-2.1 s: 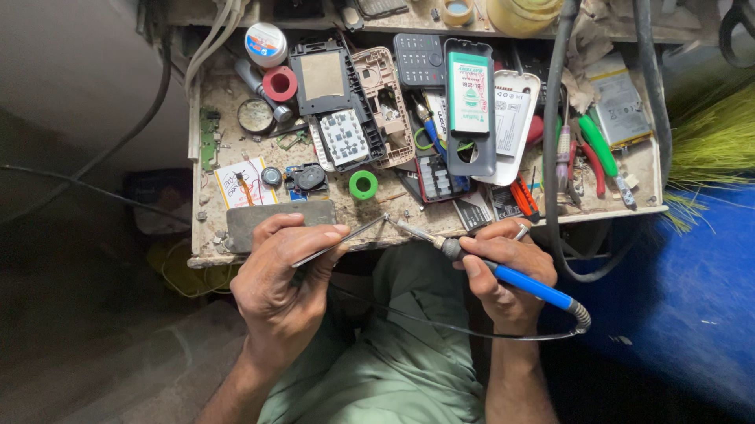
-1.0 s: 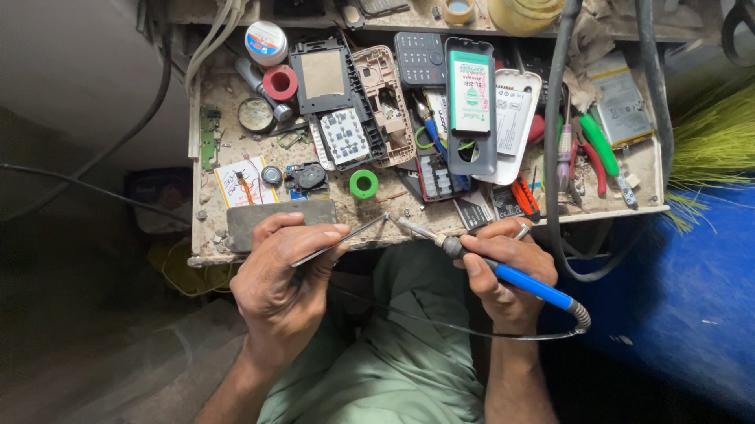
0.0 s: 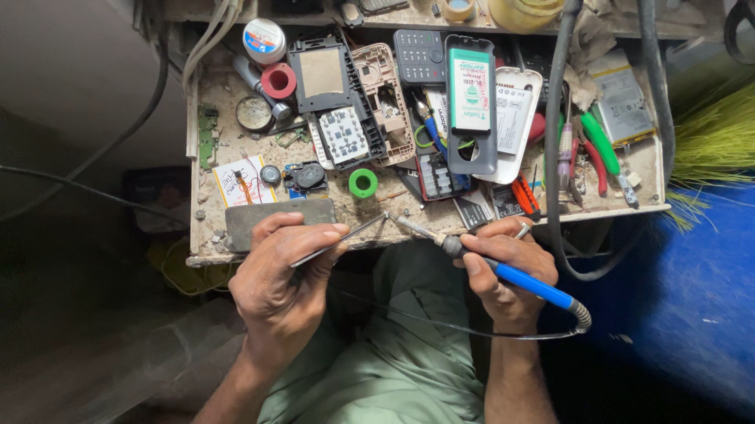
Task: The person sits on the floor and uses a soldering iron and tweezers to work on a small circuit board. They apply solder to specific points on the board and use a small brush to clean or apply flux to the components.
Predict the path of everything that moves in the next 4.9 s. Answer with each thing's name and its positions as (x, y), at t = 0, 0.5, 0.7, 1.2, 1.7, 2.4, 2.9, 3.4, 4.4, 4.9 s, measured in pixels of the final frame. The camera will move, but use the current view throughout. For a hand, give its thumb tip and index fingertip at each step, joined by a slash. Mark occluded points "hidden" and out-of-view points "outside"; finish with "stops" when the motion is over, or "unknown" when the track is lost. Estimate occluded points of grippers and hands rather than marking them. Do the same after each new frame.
blue-handled soldering iron: (492, 267) (498, 268) (498, 267) (492, 268) (492, 268) (495, 268) (491, 268) (491, 269) (507, 260) (515, 252)
metal tweezers: (337, 241) (337, 241) (336, 240) (334, 244) (333, 245) (329, 243) (330, 244) (331, 245) (216, 239) (168, 116)
tiny metal component: (386, 214) (384, 215) (383, 215) (375, 216) (374, 217) (373, 217) (372, 217) (373, 217) (276, 142) (226, 103)
left hand: (343, 244)/(332, 238) (341, 244)/(329, 237) (340, 245)/(329, 238) (338, 246)/(327, 240) (337, 246)/(326, 239) (334, 246)/(323, 239) (336, 247)/(325, 240) (336, 247)/(325, 240) (240, 240)/(210, 232) (182, 117)/(166, 104)
right hand: (465, 256)/(469, 238) (469, 257)/(470, 238) (469, 259)/(475, 237) (464, 260)/(468, 241) (462, 261)/(468, 240) (469, 260)/(472, 240) (464, 260)/(468, 240) (464, 259)/(468, 239) (487, 250)/(487, 229) (494, 245)/(495, 221)

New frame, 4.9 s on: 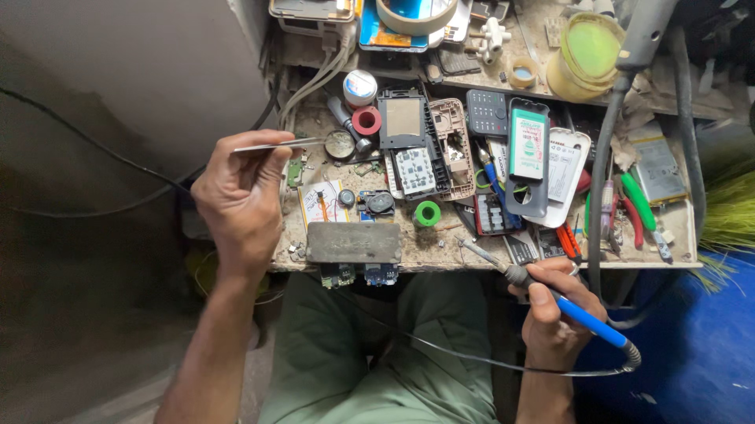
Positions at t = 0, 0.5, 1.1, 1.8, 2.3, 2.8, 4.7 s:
blue-handled soldering iron: (552, 298) (548, 303) (544, 302) (550, 305) (537, 311) (534, 312) (512, 297)
metal tweezers: (277, 146) (289, 144) (286, 145) (332, 246) (405, 268) (403, 269) hidden
tiny metal component: (323, 140) (336, 142) (336, 142) (396, 204) (442, 252) (443, 252) hidden
left hand: (288, 148)/(278, 136) (296, 147)/(287, 137) (292, 150)/(285, 140) (343, 244)/(339, 233) (408, 270)/(403, 262) (403, 273)/(401, 264) unknown
right hand: (533, 288)/(533, 267) (529, 290)/(528, 272) (526, 289)/(524, 271) (533, 297)/(530, 277) (517, 298)/(516, 283) (510, 298)/(511, 281) (482, 278)/(494, 260)

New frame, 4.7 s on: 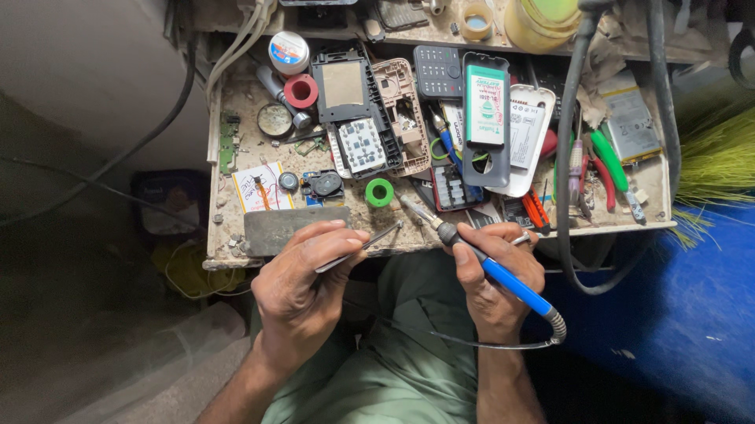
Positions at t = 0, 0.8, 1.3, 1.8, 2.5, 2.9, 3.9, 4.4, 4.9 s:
blue-handled soldering iron: (484, 263) (512, 283) (505, 282) (506, 281) (506, 282) (507, 280) (507, 280) (520, 275) (592, 320)
metal tweezers: hidden (357, 249) (356, 250) (356, 250) (356, 250) (356, 250) (355, 250) (352, 248) (139, 135)
right hand: (451, 245)/(464, 225) (488, 269)/(488, 253) (479, 267)/(481, 251) (481, 264)/(481, 250) (481, 264)/(482, 250) (483, 263)/(483, 249) (485, 263)/(484, 249) (504, 263)/(498, 246) (572, 310)/(596, 284)

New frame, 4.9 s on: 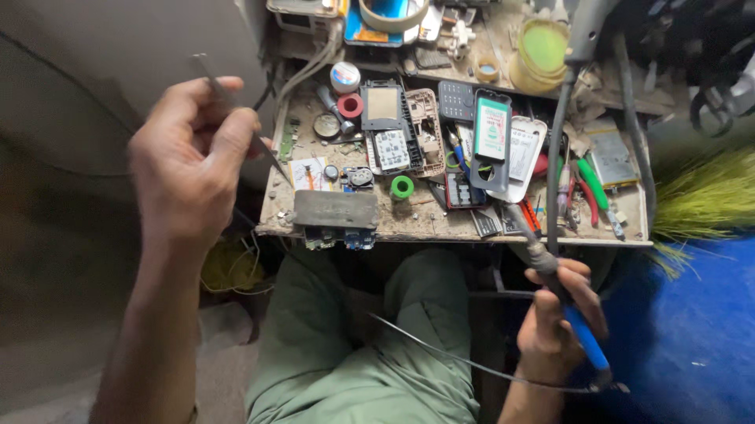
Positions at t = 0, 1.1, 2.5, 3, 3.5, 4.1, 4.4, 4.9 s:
blue-handled soldering iron: (563, 300) outside hidden hidden hidden hidden hidden hidden
metal tweezers: (244, 121) (268, 314) hidden hidden hidden (262, 268) (310, 284) (292, 284)
left hand: (245, 114)/(236, 89) (253, 344)/(256, 324) unknown
right hand: (546, 292)/(566, 272) outside unknown

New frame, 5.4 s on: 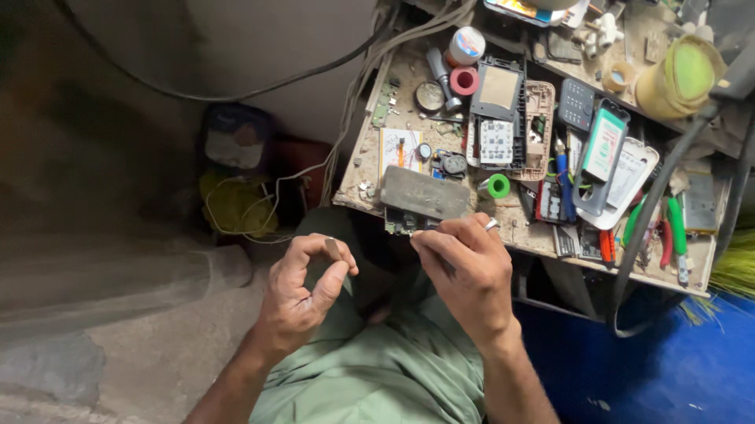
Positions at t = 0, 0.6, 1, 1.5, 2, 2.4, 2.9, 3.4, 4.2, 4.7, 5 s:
metal tweezers: (341, 264) (336, 265) (337, 266) (338, 267) (338, 267) (337, 268) (336, 268) (336, 267) (297, 224) (297, 213) (372, 259)
left hand: (343, 268)/(336, 256) (340, 268)/(332, 256) (341, 269)/(333, 256) (343, 271)/(335, 259) (342, 271)/(335, 260) (342, 272)/(335, 261) (341, 271)/(335, 260) (341, 271)/(333, 259) (290, 219)/(291, 200) (293, 189)/(296, 181) (388, 257)/(392, 234)
right hand: (418, 243)/(423, 235) (416, 242)/(418, 233) (413, 243)/(417, 234) (415, 243)/(417, 234) (412, 241)/(414, 232) (414, 240)/(414, 232) (412, 243)/(414, 231) (420, 247)/(428, 228) (545, 303)/(556, 300) (533, 311)/(540, 307) (530, 305)/(539, 300)

